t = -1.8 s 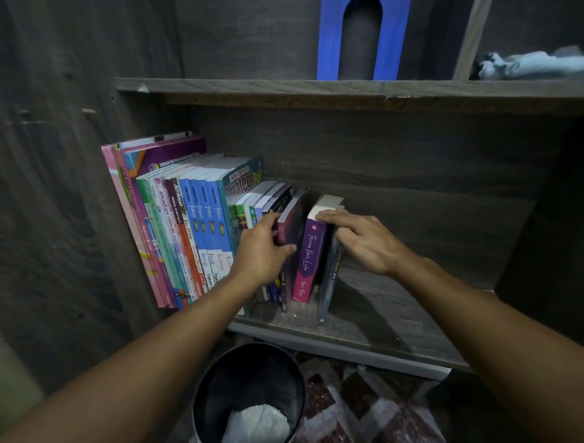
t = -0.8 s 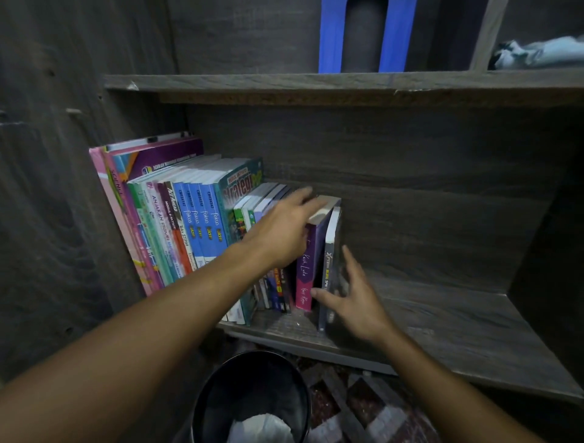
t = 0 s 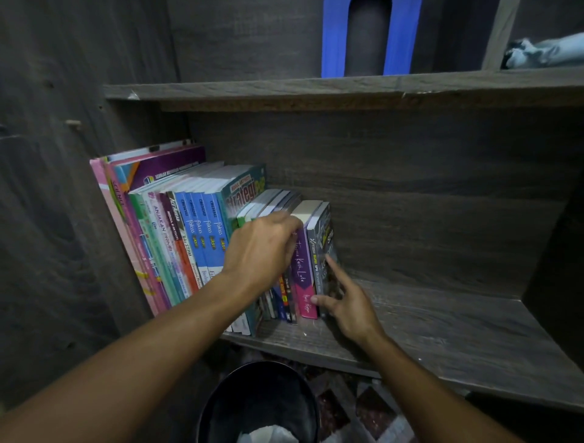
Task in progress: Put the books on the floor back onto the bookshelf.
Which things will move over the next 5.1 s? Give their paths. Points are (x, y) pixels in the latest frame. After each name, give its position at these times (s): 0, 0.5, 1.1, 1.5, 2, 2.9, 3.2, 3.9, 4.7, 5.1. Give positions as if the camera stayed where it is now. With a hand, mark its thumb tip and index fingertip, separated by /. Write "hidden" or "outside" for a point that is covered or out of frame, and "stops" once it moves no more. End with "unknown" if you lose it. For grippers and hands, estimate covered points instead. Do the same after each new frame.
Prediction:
gray Ekonomi Asas book: (319, 258) (323, 259) (320, 275) (266, 308) (296, 275) (306, 265) (301, 260) (294, 264) stops
thick purple and pink book: (303, 265) (308, 283) (302, 219) (308, 269) (340, 270) (340, 268) (328, 269) (313, 265) (313, 262) (313, 275)
left hand: (296, 232)/(297, 226) (320, 240)/(308, 218) (304, 253)/(295, 222) (242, 261)/(241, 228) (278, 229)/(272, 202) (294, 278)/(285, 233) (293, 268)/(280, 235) (290, 261)/(281, 208) (284, 269)/(274, 263) (277, 268)/(276, 268)
right hand: (313, 302)/(325, 255) (332, 302)/(322, 268) (351, 209)/(336, 201) (301, 241)/(298, 212) (352, 238)/(355, 235) (339, 254)/(349, 236) (333, 246)/(332, 235) (315, 277)/(317, 254) (309, 281)/(312, 254) (279, 236)/(288, 205)

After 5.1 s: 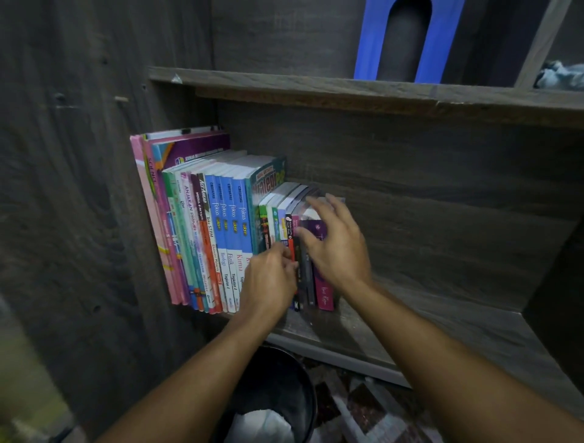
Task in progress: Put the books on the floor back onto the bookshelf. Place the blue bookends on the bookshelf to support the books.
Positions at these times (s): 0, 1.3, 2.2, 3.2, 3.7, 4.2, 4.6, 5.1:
thick purple and pink book: (321, 269) (324, 258) (320, 261) stops
blue bookend: (408, 29) (408, 29) (408, 29) (406, 30) outside outside (424, 109) (420, 274)
left hand: (293, 257)/(291, 256) (261, 248)/(247, 227) outside (385, 4)/(367, 15) outside outside (372, 64)/(381, 65) (355, 224)/(365, 214)
right hand: (299, 227)/(309, 198) (305, 252)/(311, 201) outside (447, 13)/outside outside outside (503, 78)/(502, 45) (450, 269)/(440, 256)

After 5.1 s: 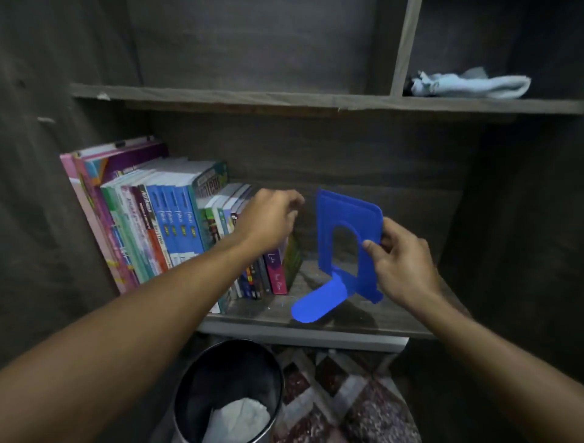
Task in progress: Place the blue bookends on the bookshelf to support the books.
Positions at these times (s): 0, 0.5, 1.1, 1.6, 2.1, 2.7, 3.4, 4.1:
thick purple and pink book: (280, 264) (279, 251) (279, 253) (272, 245) (272, 245) (278, 253) (245, 245) (245, 245)
blue bookend: (347, 248) (346, 253) (324, 255) (324, 256) (322, 261) (321, 270) (296, 262) (294, 261)
left hand: (293, 214)/(300, 204) (275, 242)/(278, 210) (283, 234)/(276, 207) (196, 230)/(182, 229) (210, 251)/(199, 254) (281, 246)/(283, 209) (211, 228)/(197, 229) (163, 260)/(148, 267)
right hand: (367, 240)/(358, 231) (351, 261)/(354, 233) (320, 260)/(328, 226) (343, 236)/(326, 238) (317, 234)/(310, 236) (310, 293)/(316, 251) (289, 287)/(290, 246) (287, 239)/(266, 238)

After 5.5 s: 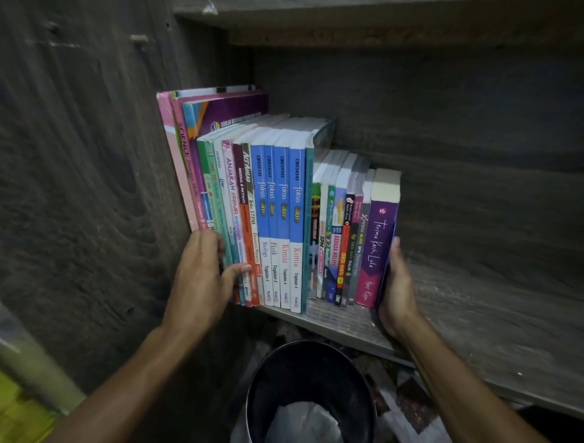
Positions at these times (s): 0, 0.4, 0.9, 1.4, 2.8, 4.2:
left hand: (246, 261)/(227, 250) (242, 259)/(231, 260) (314, 247)/(294, 260) (345, 270)/(330, 276) (352, 246)/(338, 249) (243, 262)/(224, 248)
right hand: (393, 239)/(358, 234) (387, 235)/(370, 232) (388, 236)/(379, 234) (385, 245)/(368, 237) (382, 266)/(379, 239) (384, 260)/(366, 247)

